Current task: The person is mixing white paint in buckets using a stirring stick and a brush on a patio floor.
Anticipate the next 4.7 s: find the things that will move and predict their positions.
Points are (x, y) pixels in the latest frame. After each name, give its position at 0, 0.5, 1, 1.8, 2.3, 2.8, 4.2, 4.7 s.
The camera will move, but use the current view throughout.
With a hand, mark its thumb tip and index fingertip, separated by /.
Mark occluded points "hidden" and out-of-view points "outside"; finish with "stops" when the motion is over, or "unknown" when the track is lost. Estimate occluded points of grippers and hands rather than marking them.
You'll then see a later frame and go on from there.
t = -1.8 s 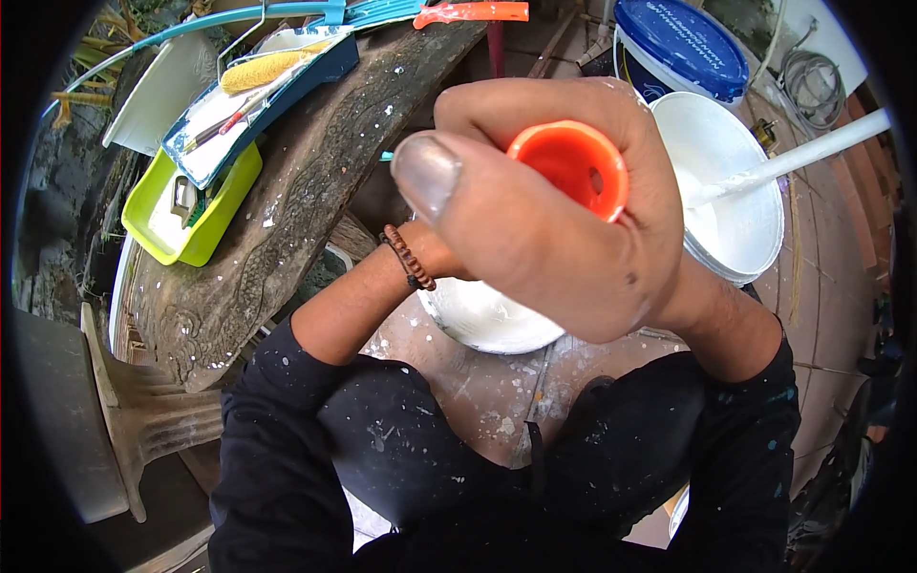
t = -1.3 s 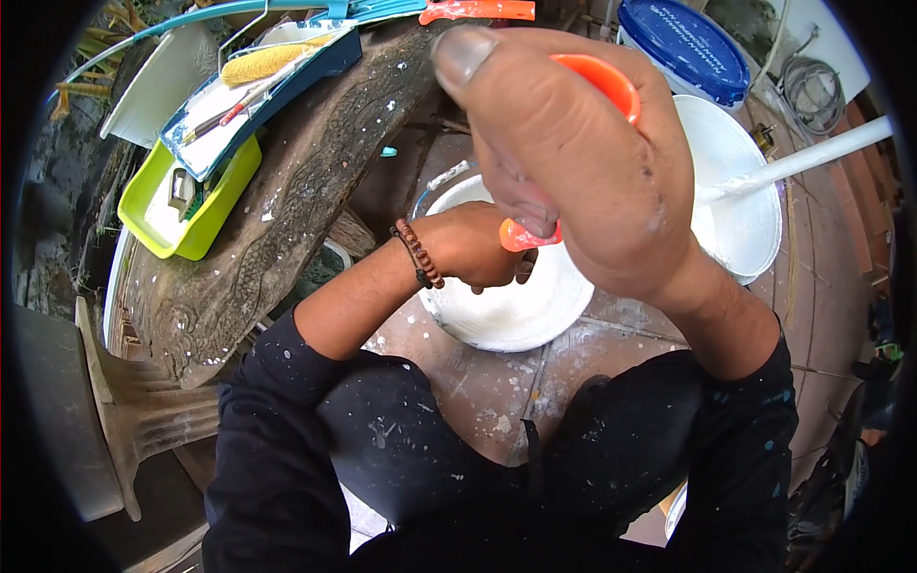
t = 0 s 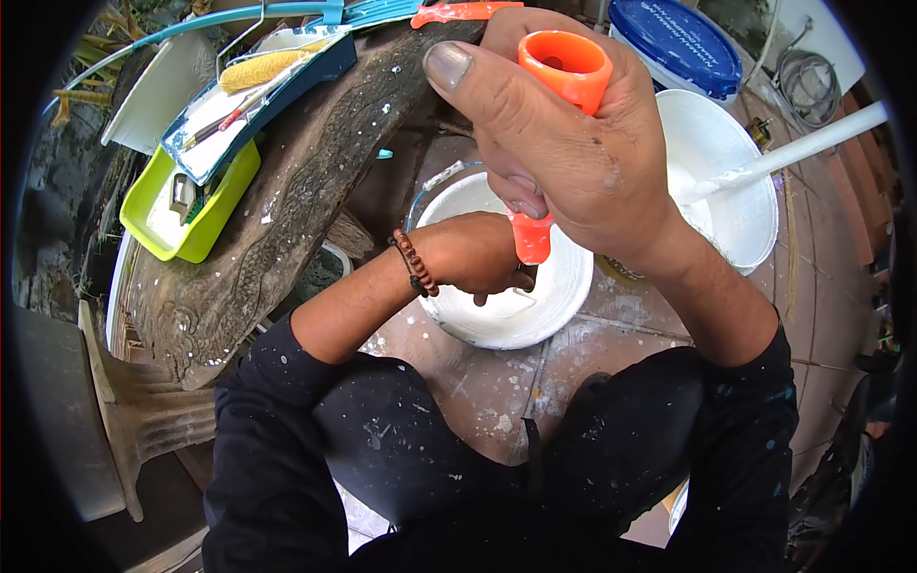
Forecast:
orange-handled paint roller frame without sleeve: (532, 235) (527, 228) (558, 129) (535, 224) (523, 230) (510, 189) (519, 87) (537, 187)
left hand: (521, 287)/(519, 290) (515, 248)/(519, 238) (519, 228)/(529, 219) (525, 278)/(516, 276) (507, 230)/(521, 224) (486, 245)/(467, 224) (478, 43)/(590, 175) (407, 194)/(406, 167)
right hand: (429, 86)/(472, 106) (440, 129)/(490, 130) (420, 120)/(483, 160) (446, 85)/(511, 124) (425, 141)/(477, 152) (450, 56)/(508, 94) (546, 5)/(588, 36) (514, 273)/(585, 260)

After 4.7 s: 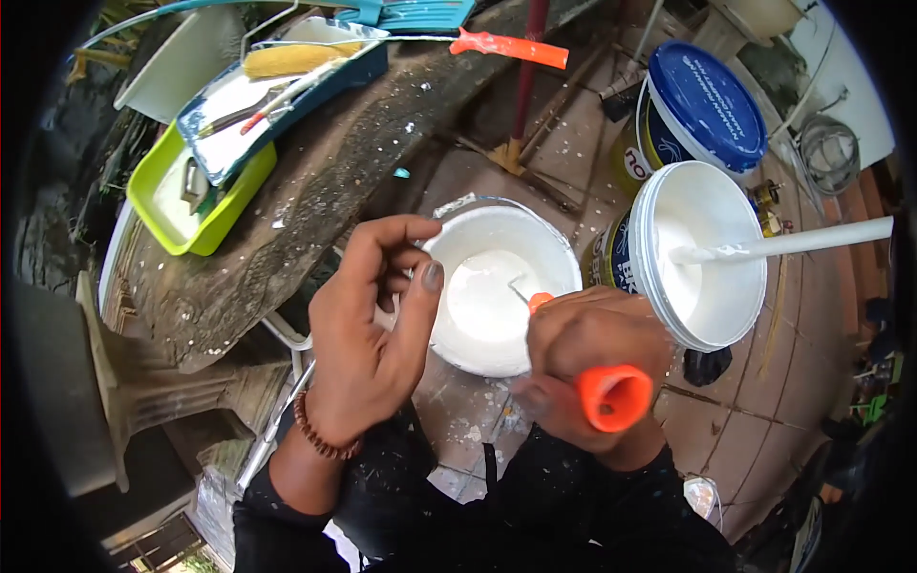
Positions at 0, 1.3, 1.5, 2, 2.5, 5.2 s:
orange-handled paint roller frame without sleeve: (542, 304) (565, 384) (580, 393) (550, 428) (558, 401) (597, 429)
left hand: (423, 270)/(424, 238) (545, 369)/(543, 342) (552, 371)/(549, 354) (532, 390)/(528, 374) (535, 362)/(527, 353) (578, 410)/(611, 360)
right hand: (508, 375)/(566, 373) (567, 486)/(608, 476) (591, 489)/(630, 473) (539, 528)/(574, 522) (558, 494)/(587, 489) (589, 516)/(617, 501)

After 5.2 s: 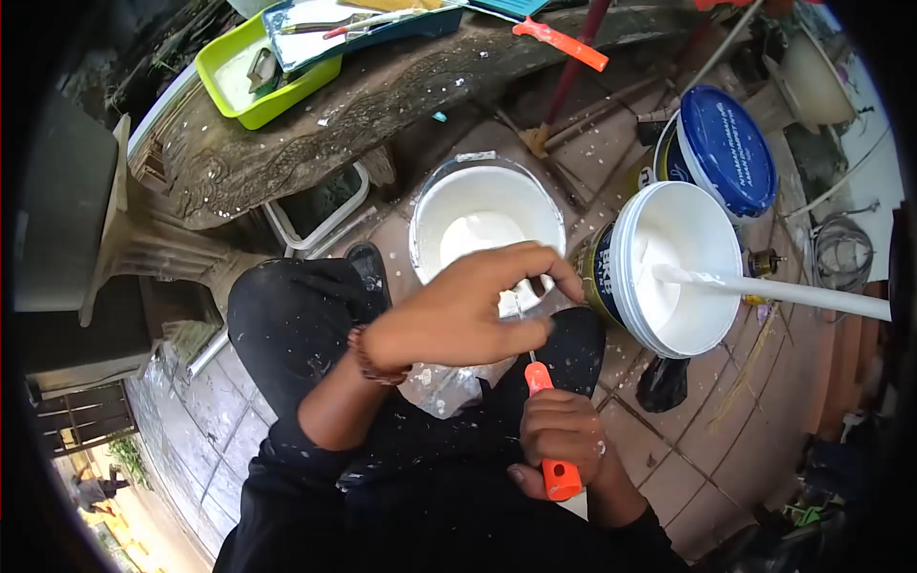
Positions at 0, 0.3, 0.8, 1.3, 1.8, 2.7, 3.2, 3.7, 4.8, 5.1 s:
orange-handled paint roller frame without sleeve: (539, 378) (552, 393) (540, 387) (546, 379) (541, 375) (549, 379) (537, 361) (552, 350) (538, 350) (550, 364)
left hand: (526, 335)/(567, 299) (538, 359)/(550, 344) (510, 344)/(518, 337) (525, 337)/(530, 327) (506, 343)/(507, 333) (518, 343)/(517, 335) (523, 324)/(513, 317) (527, 340)/(521, 332) (516, 327)/(514, 319) (527, 349)/(520, 341)
right hand: (508, 465)/(538, 458) (522, 483)/(556, 477) (533, 476)/(566, 468) (518, 478)/(556, 472) (537, 464)/(570, 459) (549, 468)/(570, 458) (533, 431)/(549, 436) (583, 376)/(598, 390) (532, 409)/(555, 425) (557, 424)/(582, 433)

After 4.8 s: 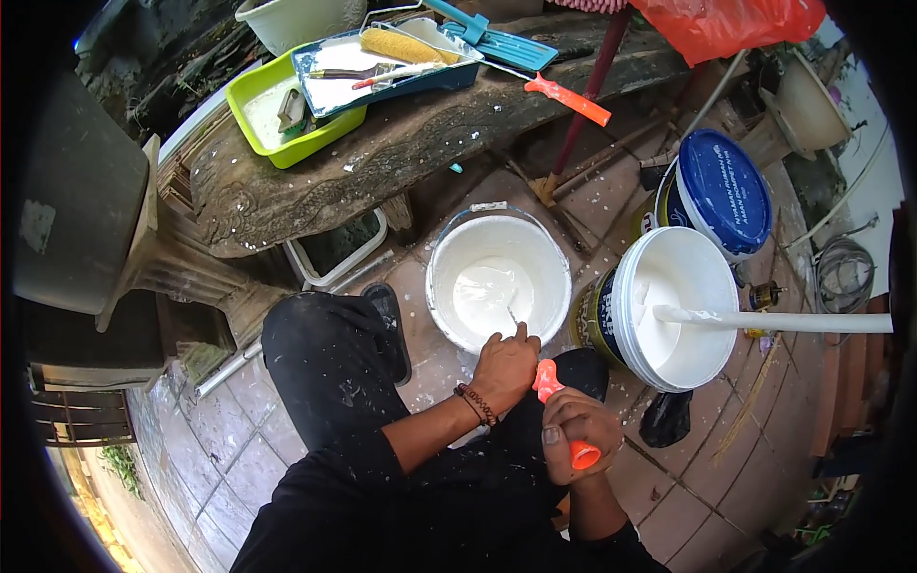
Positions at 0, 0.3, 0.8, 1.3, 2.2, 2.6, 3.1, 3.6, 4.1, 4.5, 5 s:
orange-handled paint roller frame without sleeve: (546, 380) (557, 391) (540, 395) (547, 372) (548, 391) (550, 367) (558, 386) (557, 383) (523, 344) (529, 397) (553, 398)
left hand: (527, 362)/(525, 354) (536, 381)/(530, 374) (524, 379)/(519, 375) (529, 353)/(527, 343) (523, 374)/(519, 376) (527, 352)/(530, 343) (532, 374)/(535, 363) (535, 368)/(535, 357) (523, 340)/(515, 338) (521, 382)/(514, 374) (539, 385)/(533, 376)
right hand: (540, 426)/(560, 440) (562, 435)/(584, 445) (530, 458)/(554, 462) (541, 431)/(562, 437) (595, 437)/(598, 429) (554, 427)/(565, 429) (580, 420)/(576, 432) (580, 421)/(577, 431) (503, 403)/(526, 408) (513, 485)/(545, 478) (541, 482)/(570, 479)

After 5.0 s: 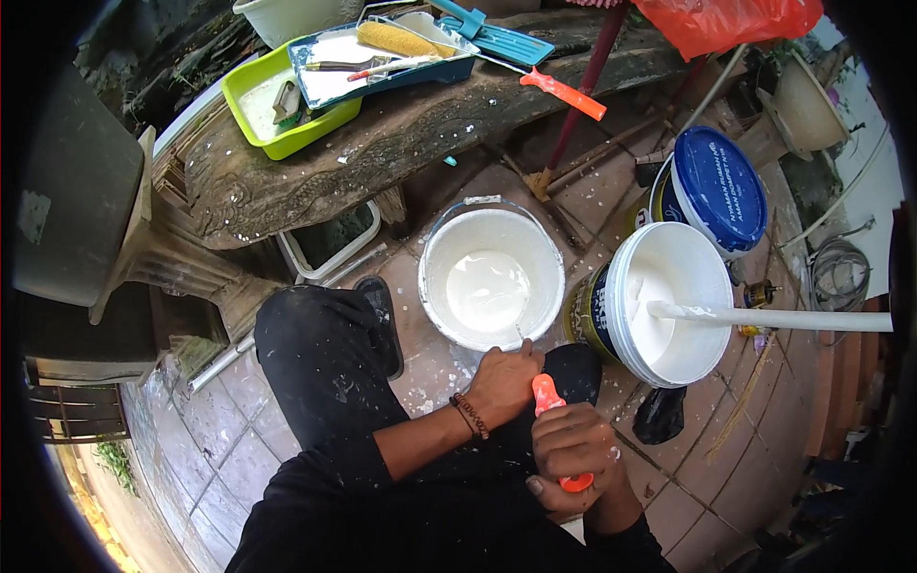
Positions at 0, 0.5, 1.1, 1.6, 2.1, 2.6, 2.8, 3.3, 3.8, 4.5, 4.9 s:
orange-handled paint roller frame without sleeve: (546, 393) (522, 362) (555, 383) (545, 358) (544, 375) (566, 385) (570, 380) (546, 356) (554, 375) (550, 365) (543, 365)
left hand: (532, 380)/(526, 370) (516, 351)/(507, 342) (543, 373)/(535, 366) (534, 346)/(527, 341) (527, 362)/(520, 356) (553, 374)/(547, 366) (553, 368)/(550, 360) (532, 343)/(524, 337) (539, 367)/(530, 361) (531, 349)/(529, 343) (525, 346)/(523, 338)
right hand: (534, 477)/(563, 474) (511, 420)/(535, 427) (554, 442)/(584, 447) (546, 411)/(566, 419) (557, 440)/(585, 441) (566, 455)/(595, 456) (567, 449)/(595, 449) (560, 401)/(570, 413) (575, 412)/(596, 425) (567, 411)/(569, 420) (559, 403)/(558, 411)

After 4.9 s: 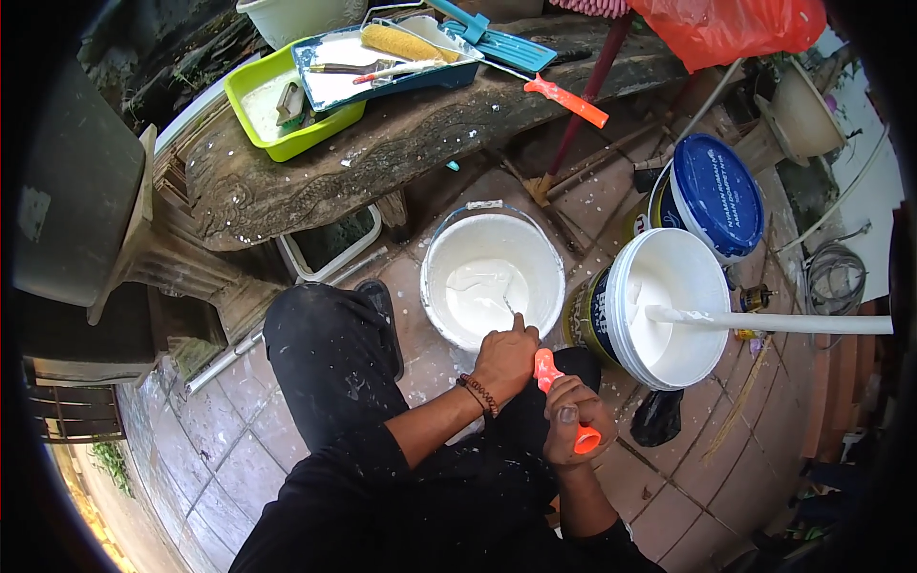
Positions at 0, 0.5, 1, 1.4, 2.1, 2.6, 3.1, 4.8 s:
orange-handled paint roller frame without sleeve: (546, 368) (561, 379) (549, 384) (547, 377) (561, 375) (546, 372) (548, 387) (528, 369)
left hand: (527, 350)/(525, 342) (539, 372)/(534, 372) (527, 360)/(525, 358) (526, 352)/(525, 347) (537, 364)/(535, 360) (525, 349)/(527, 345) (529, 372)/(521, 367) (521, 354)/(521, 339)
right hand: (563, 405)/(562, 413) (607, 412)/(602, 401) (555, 449)/(569, 447) (555, 434)/(570, 438) (588, 403)/(596, 417) (549, 437)/(564, 438) (566, 465)/(590, 456) (521, 449)/(544, 447)

